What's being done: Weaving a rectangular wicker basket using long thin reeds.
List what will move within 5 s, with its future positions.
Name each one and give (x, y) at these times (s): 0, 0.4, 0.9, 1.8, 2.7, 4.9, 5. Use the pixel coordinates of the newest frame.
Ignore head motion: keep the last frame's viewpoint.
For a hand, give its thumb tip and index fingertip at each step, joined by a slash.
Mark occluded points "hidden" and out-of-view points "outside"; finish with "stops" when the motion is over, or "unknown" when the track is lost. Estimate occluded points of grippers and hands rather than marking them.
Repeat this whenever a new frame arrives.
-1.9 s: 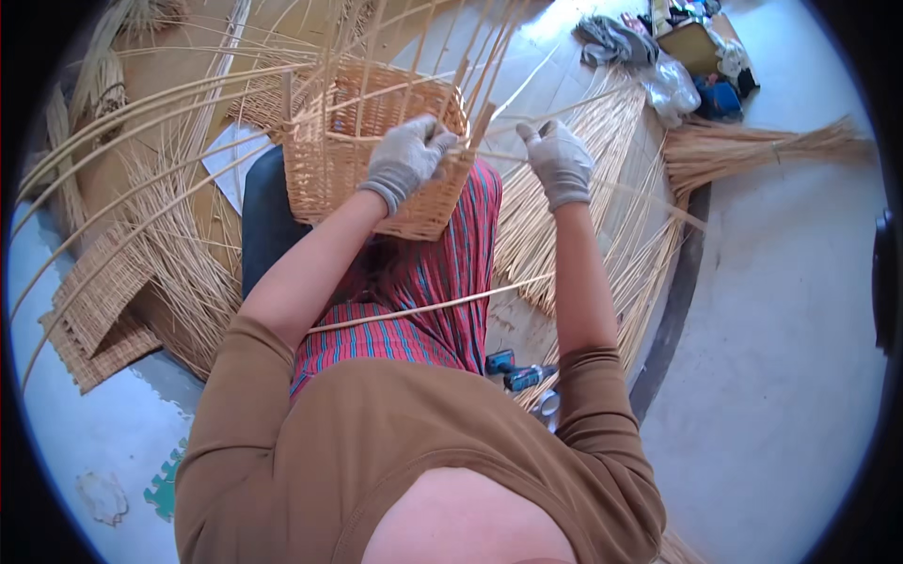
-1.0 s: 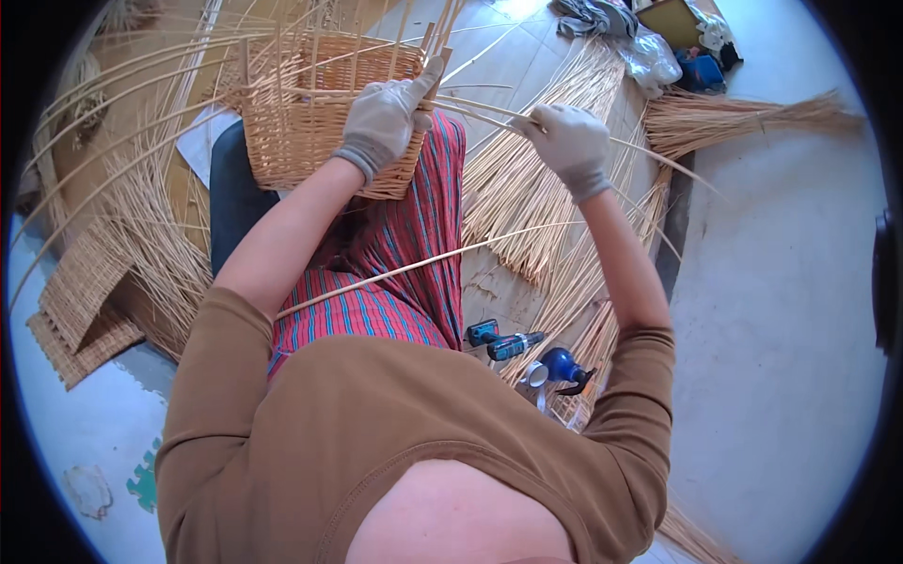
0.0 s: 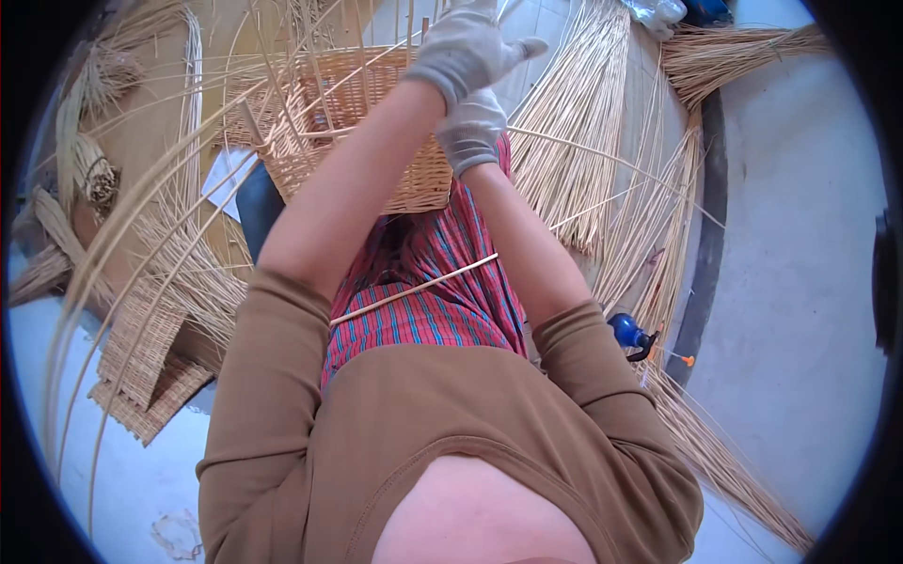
rectangular wicker basket: (353, 130) (364, 135) (369, 133) (370, 132) (364, 126) (371, 128) (375, 125)
long thin reed: (454, 274) (451, 277) (444, 252) (493, 157) (506, 77) outside outside
left hand: (531, 40)/outside (350, 270)/(345, 272) (357, 271)/(352, 256) (270, 157)/(265, 145) (276, 171)/(274, 153) (407, 102)/(404, 122) (407, 96)/(402, 116)
right hand: (442, 93)/(467, 92) (437, 109)/(466, 80) (444, 250)/(455, 242) (448, 149)/(456, 150) (435, 100)/(443, 109) (420, 24)/outside (413, 18)/outside

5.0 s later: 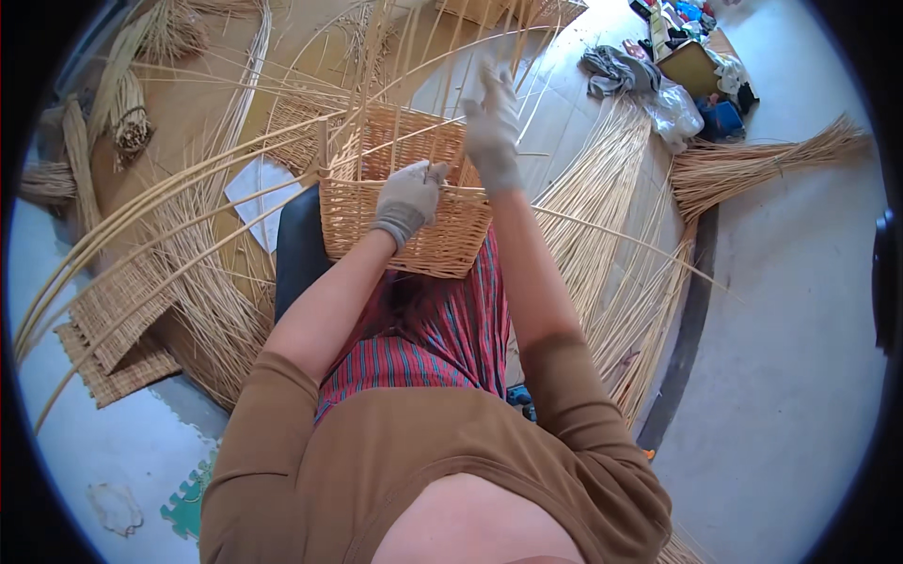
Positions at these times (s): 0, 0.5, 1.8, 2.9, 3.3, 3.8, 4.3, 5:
rectangular wicker basket: (404, 190) (399, 188) (408, 191) (402, 193) (405, 194) (421, 194) (400, 197) (394, 199)
long thin reed: (459, 49) (496, 192) hidden hidden hidden hidden hidden hidden
left hand: (444, 173)/(434, 189) (442, 178)/(429, 176) (257, 128)/(324, 96) (353, 177)/(339, 153) (343, 193)/(337, 176) (416, 161)/(408, 186) (440, 152)/(437, 142) (452, 188)/(451, 175)
right hand: (471, 106)/(491, 74) (469, 199)/(481, 169) (480, 153)/(433, 168) (405, 121)/(420, 82) (456, 180)/(453, 174) (421, 88)/(440, 49) (528, 196)/(528, 191) (513, 165)/(513, 156)

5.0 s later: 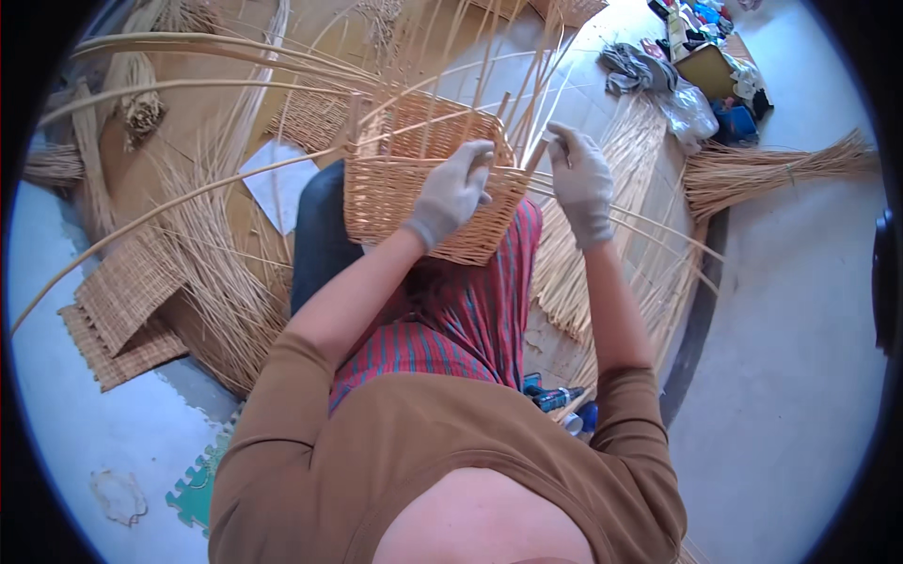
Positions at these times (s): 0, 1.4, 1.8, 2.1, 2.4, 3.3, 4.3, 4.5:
left hand: (491, 171)/(489, 158) (373, 184)/(351, 160) (394, 154)/(396, 141) (407, 142)/(388, 154) (407, 143)/(389, 149) (472, 141)/(455, 151) (461, 187)/(465, 158) (341, 174)/(329, 142)
right hand: (552, 153)/(551, 145) (485, 128)/(449, 130) (490, 149)/(500, 147) (451, 98)/(466, 76) (484, 97)/(501, 72) (529, 77)/(559, 46) (569, 161)/(571, 152) (462, 177)/(460, 160)

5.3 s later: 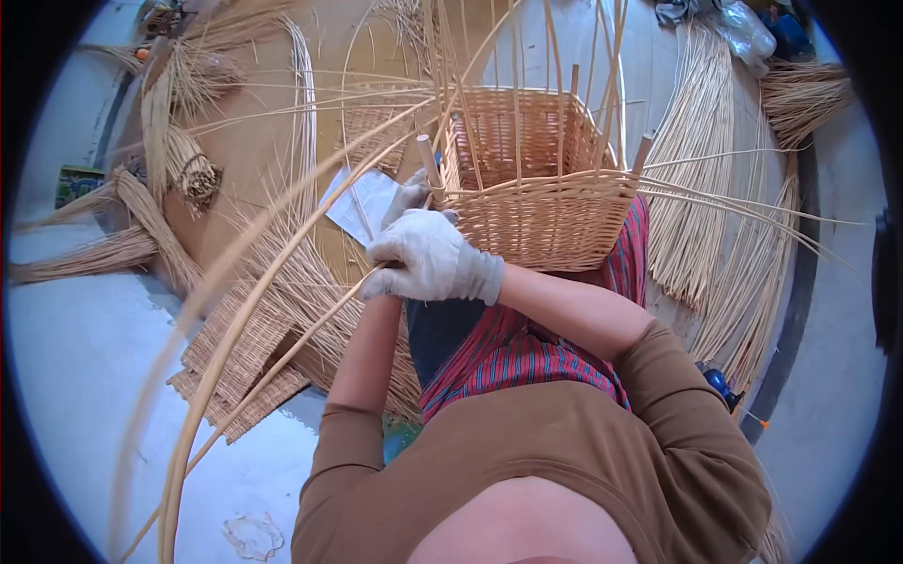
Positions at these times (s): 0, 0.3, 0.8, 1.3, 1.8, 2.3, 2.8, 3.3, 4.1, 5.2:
rectangular wicker basket: (536, 180) (532, 181) (529, 185) (524, 187) (525, 179) (528, 186) (523, 191) (527, 185) (518, 181) (504, 189)
left hand: (432, 206)/(431, 178) (434, 206)/(428, 180) (371, 125)/(428, 148) (449, 174)/(439, 165) (477, 178)/(444, 166) (467, 169)/(447, 170) (435, 141)/(418, 151) (523, 148)/(509, 163) (586, 142)/(576, 150) (614, 180)/(609, 127)
right hand: (369, 296)/(391, 267) (373, 306)/(393, 278) (402, 350)/(418, 335) (565, 154)/(557, 140) (541, 216)/(536, 207) (487, 17)/outside (618, 125)/(611, 116) (535, 41)/outside (671, 134)/(672, 133) (597, 196)/(612, 134)

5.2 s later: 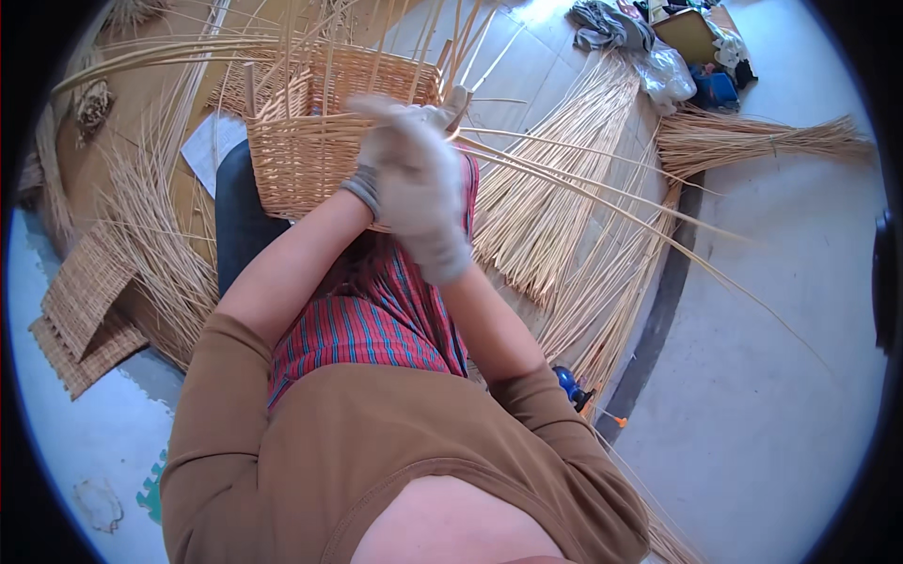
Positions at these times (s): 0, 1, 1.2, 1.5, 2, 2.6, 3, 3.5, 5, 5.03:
rectangular wicker basket: (339, 135) (371, 127) (349, 128) (367, 135) (367, 135) (350, 134) (360, 133) (350, 135) stops
left hand: (454, 144)/(462, 92) (312, 82)/(289, 51) (283, 92)/(262, 73) (286, 103)/(275, 106) (282, 103)/(300, 103) (323, 96)/(319, 108) (335, 105)/(323, 120) (351, 80)/(318, 67) (442, 133)/(426, 98) (445, 137)/(427, 101)
right hand: (417, 138)/(443, 74) (459, 98)/(483, 98) (397, 60)/(433, 30) outside outside (405, 99)/(378, 109) (375, 45)/(380, 21) (450, 106)/(438, 98) (509, 114)/(513, 116) (505, 121)/(509, 127)

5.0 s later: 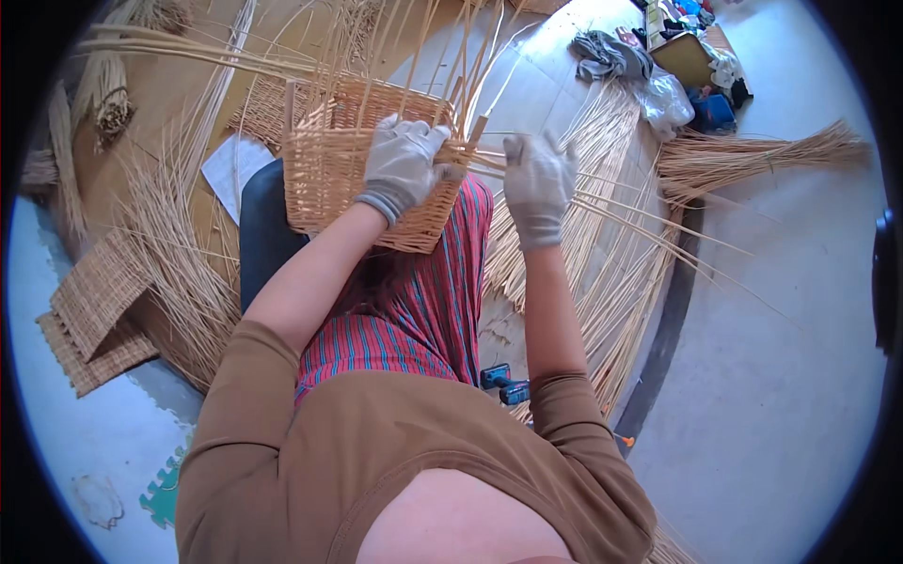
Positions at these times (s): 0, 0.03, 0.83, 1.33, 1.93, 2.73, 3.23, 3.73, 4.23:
rectangular wicker basket: (372, 164) (373, 162) (471, 53) (469, 80) (443, 134) (431, 118) (433, 136) (450, 137) (443, 138)
right hand: (516, 149)/(520, 151) (512, 156)/(516, 161) (723, 4)/outside (599, 44)/(574, 53) (527, 88)/(531, 93) (545, 85)/(522, 86) (532, 137)/(533, 133) (504, 148)/(482, 142) (456, 40)/(473, 29)

